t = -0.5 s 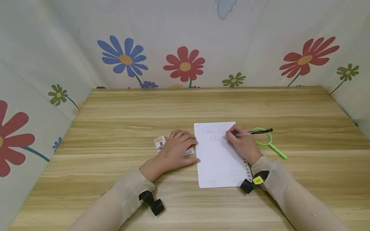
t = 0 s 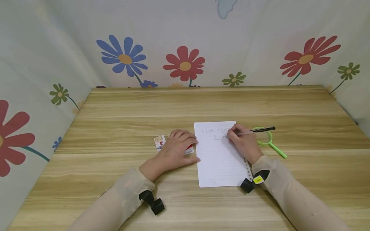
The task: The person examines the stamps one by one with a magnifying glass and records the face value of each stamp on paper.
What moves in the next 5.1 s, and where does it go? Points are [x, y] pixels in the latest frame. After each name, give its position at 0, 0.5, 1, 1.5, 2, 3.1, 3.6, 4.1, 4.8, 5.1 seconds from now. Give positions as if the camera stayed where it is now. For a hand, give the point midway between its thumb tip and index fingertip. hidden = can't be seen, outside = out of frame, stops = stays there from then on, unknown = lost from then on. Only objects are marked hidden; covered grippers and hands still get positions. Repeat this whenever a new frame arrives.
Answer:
black and clear pen: [251, 132] [251, 130] [256, 130] [255, 129] [253, 125] [251, 138] [252, 141] [248, 139] [258, 138] [258, 143]
right hand: [224, 133] [228, 134] [229, 129] [227, 127] [224, 126] [235, 128] [243, 125] [248, 120] [252, 117] [251, 120]

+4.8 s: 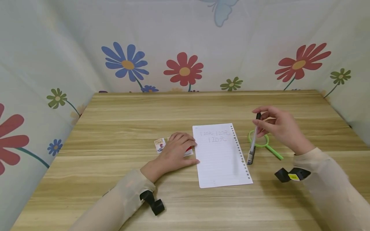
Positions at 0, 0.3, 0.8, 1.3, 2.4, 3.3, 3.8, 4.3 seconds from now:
black and clear pen: [254, 138] [254, 143] [254, 154] [253, 159] stops
left hand: [194, 153] [194, 152] [194, 152] [194, 152] [193, 150] [180, 139] [177, 140] [177, 142]
right hand: [248, 118] [247, 121] [242, 135] [239, 141] [246, 136] [263, 137] [268, 148] [269, 155]

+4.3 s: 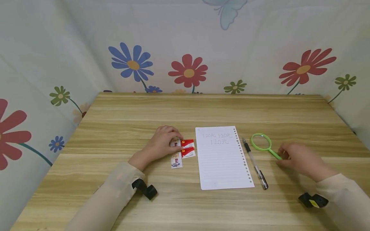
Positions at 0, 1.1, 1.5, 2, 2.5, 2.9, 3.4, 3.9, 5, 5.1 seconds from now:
green magnifying glass: [268, 148] [271, 142] [266, 133] [243, 124] [215, 128] [200, 136] [194, 143] [193, 143] [211, 129] [213, 128]
right hand: [272, 159] [276, 152] [272, 142] [250, 134] [224, 134] [209, 139] [203, 142] [203, 142] [221, 135] [223, 135]

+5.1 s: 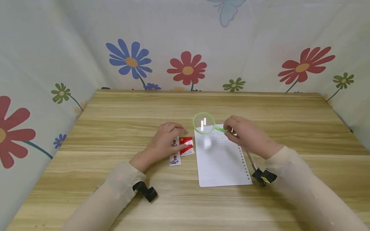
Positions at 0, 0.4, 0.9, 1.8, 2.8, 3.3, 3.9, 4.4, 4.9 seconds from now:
green magnifying glass: [212, 126] [222, 124] [237, 125] [260, 138] [267, 146] [265, 143] stops
left hand: [184, 139] [188, 143] [192, 150] [195, 157] stops
right hand: [221, 132] [232, 133] [244, 136] [264, 148] [270, 156] [269, 148] [261, 145] [251, 146] [243, 152]

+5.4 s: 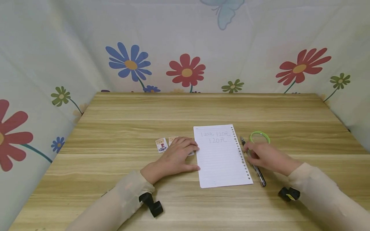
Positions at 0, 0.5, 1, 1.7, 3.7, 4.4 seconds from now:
black and clear pen: [253, 160] [254, 157] [255, 142] [251, 134] [257, 128] [257, 136]
right hand: [240, 154] [240, 149] [245, 139] [245, 136] [236, 132] [229, 137]

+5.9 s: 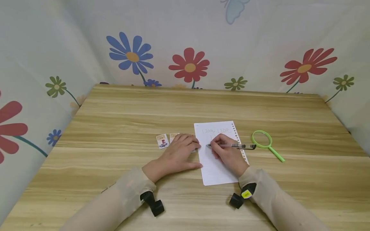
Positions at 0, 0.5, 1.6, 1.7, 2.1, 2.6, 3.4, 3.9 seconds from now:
black and clear pen: [231, 146] [233, 146] [238, 142] [239, 143] [237, 146] [237, 145] [242, 142] [241, 145]
right hand: [207, 143] [209, 145] [213, 141] [213, 142] [212, 143] [212, 144] [216, 142] [215, 143]

